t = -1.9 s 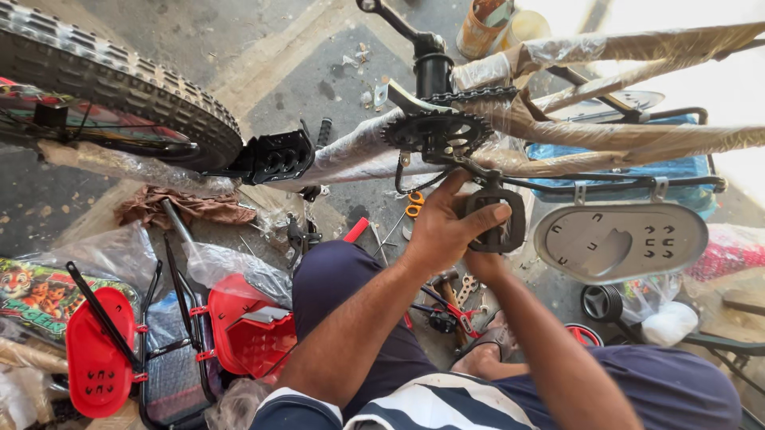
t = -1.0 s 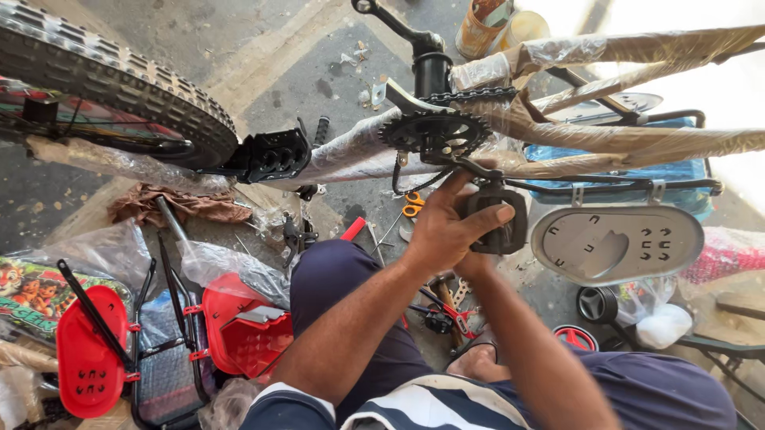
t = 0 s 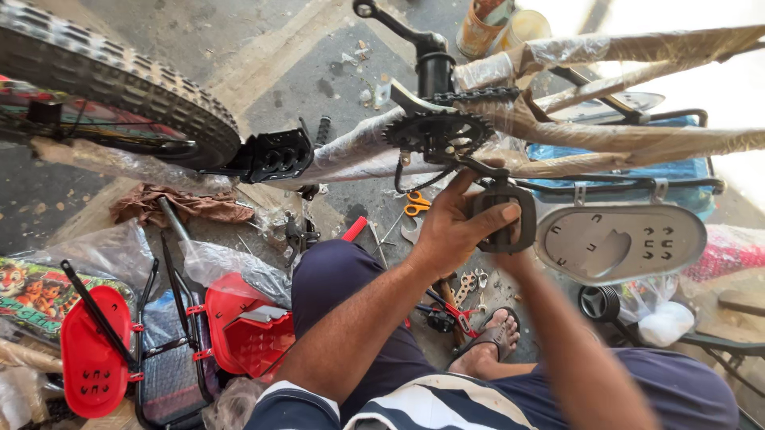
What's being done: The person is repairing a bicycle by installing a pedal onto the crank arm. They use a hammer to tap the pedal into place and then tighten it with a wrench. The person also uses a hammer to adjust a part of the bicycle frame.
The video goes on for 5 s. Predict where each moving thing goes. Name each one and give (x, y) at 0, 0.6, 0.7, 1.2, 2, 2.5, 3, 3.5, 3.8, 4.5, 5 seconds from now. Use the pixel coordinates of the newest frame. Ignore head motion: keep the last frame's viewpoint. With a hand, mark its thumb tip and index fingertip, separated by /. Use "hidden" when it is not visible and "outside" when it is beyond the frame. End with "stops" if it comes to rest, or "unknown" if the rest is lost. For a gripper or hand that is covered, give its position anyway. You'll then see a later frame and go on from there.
black bicycle pedal: (504, 219) (499, 222) (499, 223) (508, 228) (493, 217) (497, 218) (508, 217) (507, 223) (503, 221) (469, 210) (464, 211)
blue-handled wrench: (527, 182) (537, 182) (528, 184) (524, 183) (518, 181) (525, 182) (532, 183) (534, 183) (535, 183) (443, 266) (417, 289)
left hand: (510, 211)/(502, 169) (508, 214)/(497, 184) (508, 215)/(498, 183) (515, 221)/(503, 181) (500, 209)/(492, 165) (502, 211)/(493, 167) (513, 211)/(505, 164) (512, 217)/(506, 169) (510, 214)/(503, 170) (475, 208)/(448, 171) (475, 203)/(465, 167)
right hand: (475, 218)/(485, 191) (580, 184)/(573, 173) (570, 182)/(561, 169) (460, 230)/(461, 209) (544, 189)/(544, 186) (551, 211)/(546, 196) (556, 190)/(556, 181) (538, 208)/(520, 205) (576, 185)/(569, 172) (561, 191)/(567, 189) (430, 307)/(431, 306)

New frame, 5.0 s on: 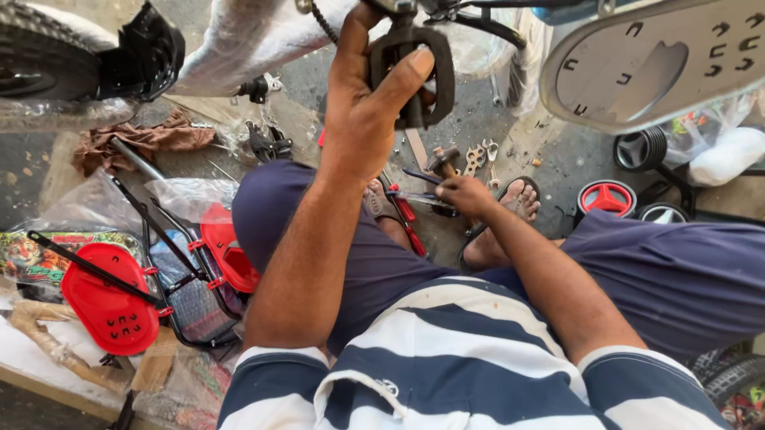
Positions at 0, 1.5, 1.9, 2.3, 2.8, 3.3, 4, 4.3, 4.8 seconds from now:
black bicycle pedal: (411, 76) (403, 88) (416, 89) (425, 63) (437, 63) (426, 66) (360, 77) (353, 79) (352, 75)
flat multi-hole spanner: (473, 160) hidden hidden (491, 95) outside outside (404, 1) (356, 4) (273, 8)
left hand: (421, 58)/(400, 3) (409, 72)/(388, 9) (422, 77)/(405, 11) (434, 49)/outside (446, 52)/outside (436, 54)/outside (365, 69)/(326, 10) (356, 65)/(318, 15) (357, 67)/(331, 8)
right hand: (441, 193)/(444, 191) (457, 159)/(464, 149) (462, 136)/(464, 129) (492, 88)/(486, 76) outside (538, 21)/outside (322, 16)/outside (317, 26)/(316, 24) (331, 27)/(347, 19)

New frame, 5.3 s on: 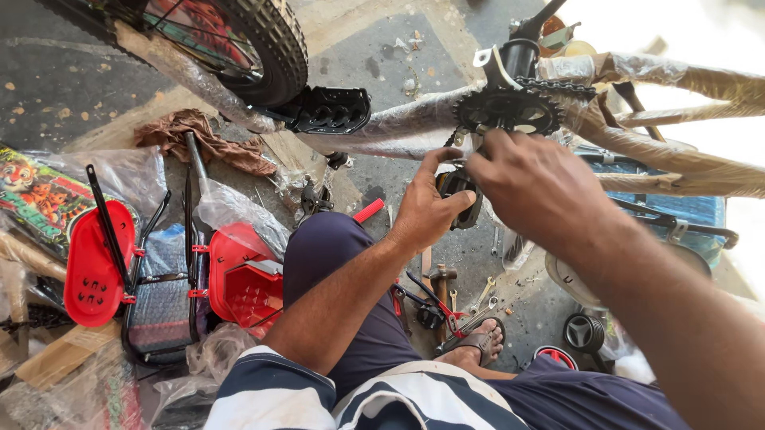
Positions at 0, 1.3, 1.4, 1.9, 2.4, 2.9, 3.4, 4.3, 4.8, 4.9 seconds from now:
black bicycle pedal: (459, 198) (458, 199) (456, 197) (462, 196) (464, 200) (457, 200) (457, 199) (466, 215) (462, 210) (459, 210)
flat multi-hole spanner: (463, 162) (463, 163) (470, 163) (465, 159) (450, 157) (484, 167) (494, 224) (499, 196) (483, 191) (478, 192)
black crankset with chainring: (508, 113) (507, 110) (503, 110) (503, 103) (505, 102) (498, 117) (478, 119) (488, 127) stops
left hand: (470, 195)/(457, 156) (467, 193)/(461, 150) (464, 194)/(461, 153) (470, 193)/(448, 153) (474, 192)/(456, 150) (464, 196)/(458, 160) (467, 187)/(462, 169) (478, 201)/(479, 173) (472, 194)/(474, 172) (470, 193)/(470, 171)
right hand: (496, 178)/(484, 163) (462, 147)/(482, 151) (486, 154)/(491, 150) (465, 135)/(457, 119) (461, 137)/(444, 124) (524, 157)/(531, 160) (510, 245)/(510, 231) (515, 211)/(516, 198) (492, 198)/(496, 189) (485, 197)/(487, 191)

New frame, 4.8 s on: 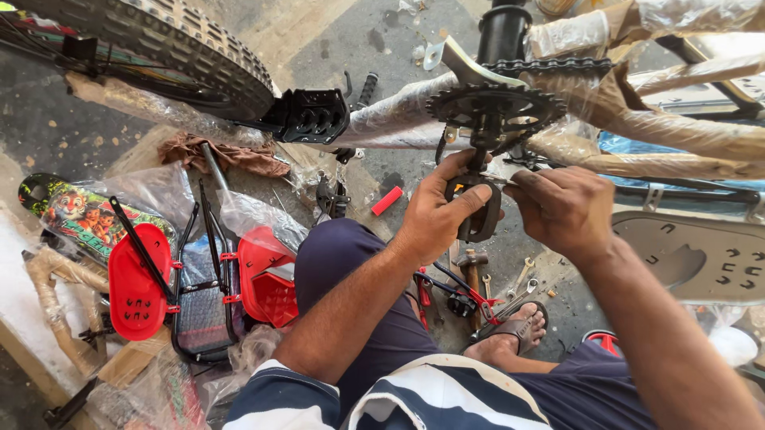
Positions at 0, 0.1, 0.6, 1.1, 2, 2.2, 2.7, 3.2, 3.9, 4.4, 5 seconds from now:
black bicycle pedal: (475, 207) (471, 207) (465, 200) (434, 197) (439, 197) (439, 196) (434, 189) (433, 189) (438, 198) (449, 211) (451, 195)
flat multi-hole spanner: (500, 180) (495, 180) (498, 176) (502, 170) hidden hidden (461, 167) (473, 162) (465, 175) (471, 178) (478, 183)
black crankset with chainring: (495, 106) (500, 105) (519, 86) (532, 87) (565, 65) (567, 67) (526, 89) (513, 85) (508, 99) (470, 95) (478, 100)
left hand: (483, 188)/(487, 158) (481, 187)/(483, 158) (473, 181)/(472, 143) (445, 187)/(438, 126) (450, 187)/(439, 127) (448, 186)/(433, 122) (440, 183)/(421, 119) (444, 186)/(442, 137) (436, 187)/(433, 143) (451, 202)/(445, 156) (476, 198)/(451, 161)
right hand: (512, 187)/(515, 177) (505, 185)/(506, 178) (480, 187)/(479, 179) (549, 186)/(549, 181) (433, 150)/(461, 146) (459, 156)/(482, 161) (485, 171)/(488, 167) (489, 181)/(497, 167) (472, 187)/(481, 192) (501, 207)/(515, 196) (504, 190)/(510, 178)

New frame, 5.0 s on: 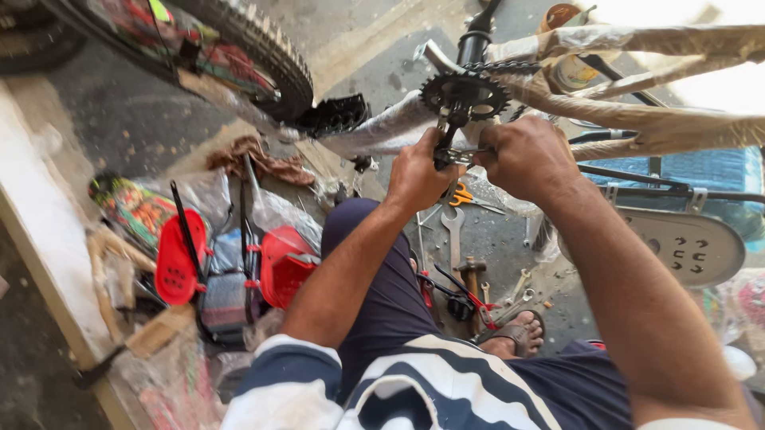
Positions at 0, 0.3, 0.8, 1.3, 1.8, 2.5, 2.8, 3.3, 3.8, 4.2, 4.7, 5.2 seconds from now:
black bicycle pedal: (442, 161) (447, 173) (401, 150) (434, 104) (400, 154) (456, 182) stops
black bicycle pedal: (460, 308) (460, 308) (460, 308) (457, 290) (452, 245) outside outside outside outside outside outside outside
flat multi-hole spanner: (464, 155) (504, 204) (487, 283) hidden hidden (497, 284) stops
left hand: (462, 169)/(444, 142) (462, 157)/(444, 153) (380, 128)/(381, 134) (390, 105)/(413, 115) (404, 150)/(403, 146) (393, 31)/(388, 33) outside outside outside outside outside outside
right hand: (483, 161)/(488, 153) (525, 209)/(538, 207) (500, 290)/(501, 289) (446, 312)/(447, 296) (449, 259)/(449, 239) outside outside outside outside outside outside outside

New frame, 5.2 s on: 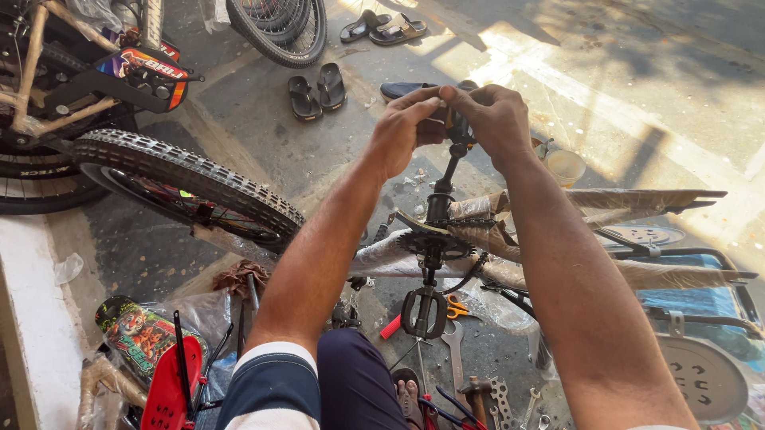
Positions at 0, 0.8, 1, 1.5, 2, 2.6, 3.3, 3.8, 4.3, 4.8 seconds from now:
left hand: (433, 97)/(448, 90) (443, 169)/(452, 158) (439, 160)/(447, 153) (438, 120)/(441, 116) (417, 119)/(442, 144) (424, 65)/(430, 62) (439, 83)/(442, 96) (475, 128)/(476, 121) (471, 130)/(449, 118) (420, 262)/(364, 233)
right hand: (449, 92)/(465, 107) (484, 115)/(467, 95) (488, 108)/(471, 100) (472, 94)/(452, 111) (464, 115)/(458, 98) (468, 97)/(458, 108) (527, 56)/(521, 75) (517, 164)/(536, 149) (464, 409)/(462, 391) (506, 397)/(504, 388)

